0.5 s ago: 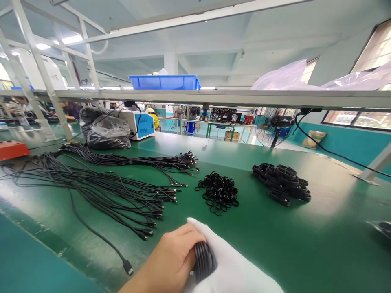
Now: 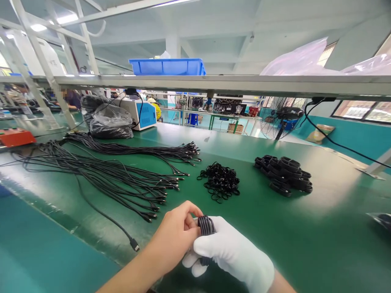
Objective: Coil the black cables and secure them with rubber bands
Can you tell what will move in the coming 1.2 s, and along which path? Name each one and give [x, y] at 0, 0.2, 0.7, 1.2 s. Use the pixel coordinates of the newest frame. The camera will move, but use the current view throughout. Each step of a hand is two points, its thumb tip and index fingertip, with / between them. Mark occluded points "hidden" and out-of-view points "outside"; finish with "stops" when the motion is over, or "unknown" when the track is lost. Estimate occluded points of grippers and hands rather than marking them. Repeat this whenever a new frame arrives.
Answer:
coiled black cable: [206, 234] [203, 234] [198, 235] [198, 236]
left hand: [199, 229]/[202, 221] [198, 228]/[199, 222] [187, 228]/[199, 227] [187, 227]/[198, 229]
right hand: [195, 250]/[182, 242] [192, 252]/[182, 246] [189, 265]/[184, 255] [187, 261]/[183, 260]

